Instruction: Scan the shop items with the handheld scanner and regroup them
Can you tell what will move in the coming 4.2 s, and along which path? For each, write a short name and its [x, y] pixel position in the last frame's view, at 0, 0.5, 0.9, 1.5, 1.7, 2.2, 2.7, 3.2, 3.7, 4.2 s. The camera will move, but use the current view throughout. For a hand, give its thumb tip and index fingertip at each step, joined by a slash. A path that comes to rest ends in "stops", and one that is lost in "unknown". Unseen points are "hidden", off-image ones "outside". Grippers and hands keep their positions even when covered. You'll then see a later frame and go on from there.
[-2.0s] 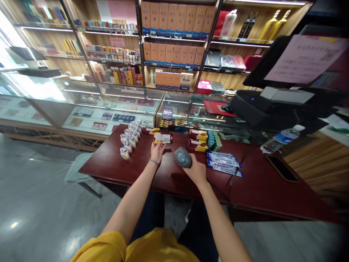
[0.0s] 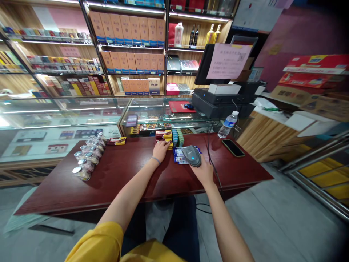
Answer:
gray handheld barcode scanner: [192, 155] [187, 155] [164, 153] [144, 152] [145, 151] [147, 152] [151, 155] [147, 163] [148, 162] [172, 155]
maroon and yellow snack packet: [117, 140] [117, 140] [117, 140] [117, 140] [117, 140] [117, 142] [117, 145] [121, 147] [123, 147] [139, 140]
left hand: [170, 146]/[171, 143] [156, 150]/[158, 145] [124, 151]/[126, 145] [115, 148]/[120, 141] [117, 146]/[122, 139] [118, 146]/[121, 144] [115, 148]/[114, 148] [121, 152]/[119, 151] [121, 152]/[120, 151] [137, 142]/[138, 140]
right hand: [191, 162]/[197, 154] [185, 161]/[192, 155] [162, 159]/[168, 152] [144, 158]/[148, 152] [146, 157]/[150, 151] [147, 158]/[151, 152] [149, 161]/[155, 153] [148, 170]/[151, 162] [149, 169]/[153, 160] [171, 163]/[176, 156]

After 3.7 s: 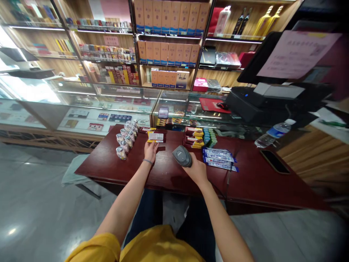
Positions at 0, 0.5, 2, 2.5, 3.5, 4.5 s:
gray handheld barcode scanner: [182, 156] [207, 155] [215, 156] [186, 146] [182, 147] [187, 152]
maroon and yellow snack packet: [156, 136] [174, 133] [196, 143] stops
maroon and yellow snack packet: [147, 130] [147, 130] [147, 130] [147, 130] [154, 136] [157, 139]
left hand: [155, 141]/[153, 140] [172, 134]/[172, 132] [179, 141]/[181, 138] [151, 139]/[151, 131] [156, 139]/[155, 138] [156, 142]/[156, 141]
right hand: [183, 163]/[187, 156] [206, 162]/[211, 156] [212, 162]/[219, 157] [186, 152]/[191, 147] [182, 152]/[186, 148] [186, 159]/[191, 151]

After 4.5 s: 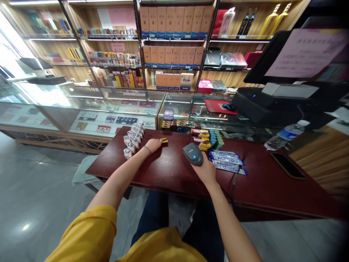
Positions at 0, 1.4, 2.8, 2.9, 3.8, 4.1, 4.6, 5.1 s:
gray handheld barcode scanner: [193, 154] [189, 160] [230, 165] [230, 165] [224, 163] [211, 161] [191, 158] [190, 159]
maroon and yellow snack packet: [162, 140] [164, 138] [205, 143] [205, 143] [201, 144] stops
left hand: [161, 144]/[162, 143] [164, 142]/[162, 139] [207, 146]/[210, 144] [208, 146]/[210, 144] [182, 149]/[183, 146] [161, 152]/[162, 149] [139, 156]/[137, 153] [134, 157]/[123, 148]
right hand: [192, 161]/[197, 153] [190, 168]/[193, 162] [227, 171]/[235, 166] [227, 172]/[234, 166] [222, 169]/[230, 164] [208, 167]/[214, 161] [189, 164]/[195, 159] [188, 166]/[193, 159]

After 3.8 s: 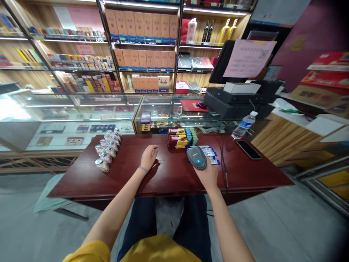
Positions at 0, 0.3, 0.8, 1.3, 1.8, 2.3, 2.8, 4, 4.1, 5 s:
gray handheld barcode scanner: [197, 157] [185, 158] [167, 158] [166, 159] [170, 158] [174, 162] [173, 168] [210, 169] [211, 169] [199, 163]
small wrapped white bottle: [102, 165] [102, 165] [102, 165] [101, 165] [126, 156] [152, 147] [152, 147] [183, 147] stops
left hand: [158, 150]/[160, 148] [138, 156]/[138, 154] [113, 165]/[111, 163] [109, 167]/[94, 160] [125, 159]/[120, 152] [151, 148]/[151, 143] [151, 148]/[151, 143] [186, 151]/[182, 147] [186, 151]/[183, 147] [163, 158]/[159, 150]
right hand: [195, 164]/[201, 157] [183, 164]/[188, 157] [166, 165]/[171, 158] [165, 166]/[170, 159] [168, 165]/[173, 158] [175, 168]/[178, 159] [176, 175]/[177, 168] [207, 174]/[213, 166] [208, 175]/[214, 167] [197, 171]/[202, 161]

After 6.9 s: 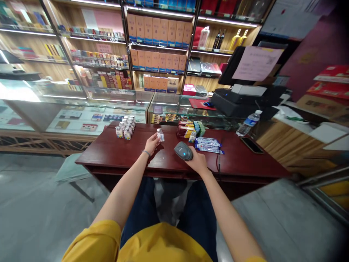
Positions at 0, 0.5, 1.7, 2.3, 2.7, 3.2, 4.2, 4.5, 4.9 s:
gray handheld barcode scanner: [184, 151] [181, 156] [206, 155] [205, 154] [188, 150] [177, 151] [177, 151] [175, 154] [175, 154]
small wrapped white bottle: [160, 135] [160, 136] [186, 137] stops
small wrapped white bottle: [128, 134] [128, 134] [128, 134] [128, 134] [128, 134] [128, 132] [153, 133] stops
left hand: [162, 138]/[161, 133] [161, 139]/[160, 133] [185, 142]/[184, 138] [181, 142]/[179, 136] [137, 137]/[133, 134] [134, 138]/[122, 130] [152, 135]/[154, 133] [153, 137]/[154, 133] [154, 137]/[155, 134]
right hand: [184, 158]/[187, 149] [184, 161]/[185, 153] [206, 161]/[209, 154] [205, 160]/[208, 153] [188, 156]/[192, 151] [179, 155]/[182, 150] [179, 157]/[180, 149] [178, 159]/[178, 150] [179, 160]/[179, 151]

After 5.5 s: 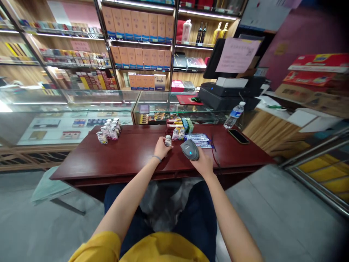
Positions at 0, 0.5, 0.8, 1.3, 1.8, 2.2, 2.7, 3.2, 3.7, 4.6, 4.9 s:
gray handheld barcode scanner: [190, 150] [203, 153] [201, 153] [200, 153] [175, 148] [167, 149] [166, 150] [165, 153] [163, 158] [189, 154] [197, 156]
small wrapped white bottle: [168, 140] [182, 137] stops
small wrapped white bottle: [102, 138] [102, 138] [102, 138] [102, 138] [102, 138] [102, 137] [100, 134] [139, 136] [139, 137] [168, 139] [175, 138]
left hand: [172, 147]/[167, 141] [186, 146]/[181, 138] [183, 144]/[180, 140] [179, 143]/[176, 139] [121, 143]/[117, 141] [107, 142]/[94, 136] [106, 138]/[97, 135] [137, 140]/[138, 135] [137, 140]/[138, 135] [171, 145]/[167, 141] [178, 144]/[173, 139]
right hand: [190, 156]/[194, 148] [204, 159]/[207, 153] [202, 159]/[205, 153] [200, 158]/[203, 151] [177, 153]/[180, 148] [169, 154]/[171, 148] [168, 154]/[170, 148] [168, 158]/[168, 149] [167, 162]/[166, 155] [191, 159]/[192, 152] [199, 160]/[200, 154]

